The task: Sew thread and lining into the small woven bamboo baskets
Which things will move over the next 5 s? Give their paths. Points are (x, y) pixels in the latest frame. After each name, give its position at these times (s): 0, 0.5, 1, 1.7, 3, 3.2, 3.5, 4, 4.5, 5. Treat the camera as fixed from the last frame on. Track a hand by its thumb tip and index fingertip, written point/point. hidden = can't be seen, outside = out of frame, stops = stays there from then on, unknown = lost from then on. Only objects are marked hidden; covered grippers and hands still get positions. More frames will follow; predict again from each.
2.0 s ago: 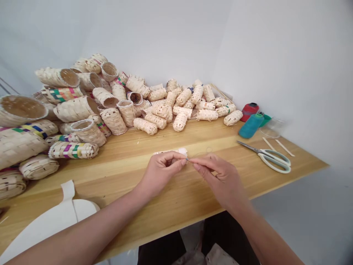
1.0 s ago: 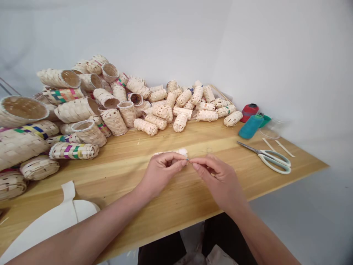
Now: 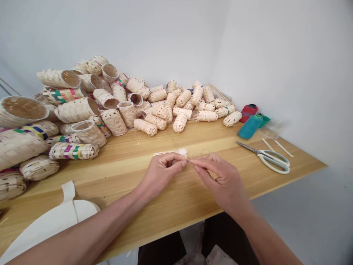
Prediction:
right hand: (198, 166)/(187, 161) (198, 166)/(187, 161) (197, 165)/(190, 165) (193, 164)/(191, 167) (192, 162)/(191, 165) (193, 162)/(193, 165) (193, 160)/(192, 164) (192, 161)/(191, 164) (193, 160)/(191, 163) (195, 162)/(191, 165)

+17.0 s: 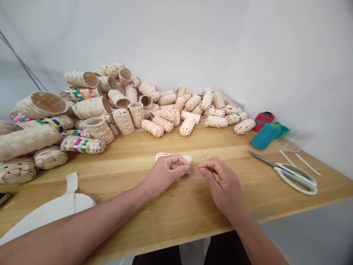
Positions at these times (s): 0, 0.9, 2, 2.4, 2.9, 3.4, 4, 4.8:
thin green thread with needle: (199, 161) (198, 165) (191, 165) (191, 165) (191, 165) (193, 168) (194, 169) (195, 166)
right hand: (202, 167)/(200, 172) (203, 167)/(200, 169) (202, 170)/(192, 166) (201, 169)/(190, 166) (202, 169)/(190, 167) (201, 169)/(195, 173) (199, 169)/(196, 174) (200, 168)/(197, 171)

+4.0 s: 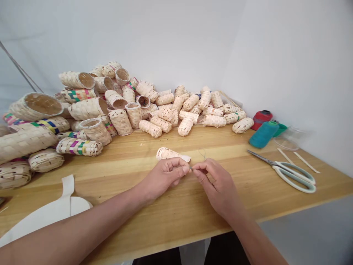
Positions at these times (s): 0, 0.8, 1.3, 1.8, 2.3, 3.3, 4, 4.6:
thin green thread with needle: (191, 169) (193, 167) (194, 163) (194, 164) (200, 159) (194, 160) stops
right hand: (197, 170)/(194, 175) (198, 168)/(195, 171) (201, 166)/(198, 169) (201, 167)/(194, 167) (213, 159)/(206, 156) (198, 170)/(189, 165) stops

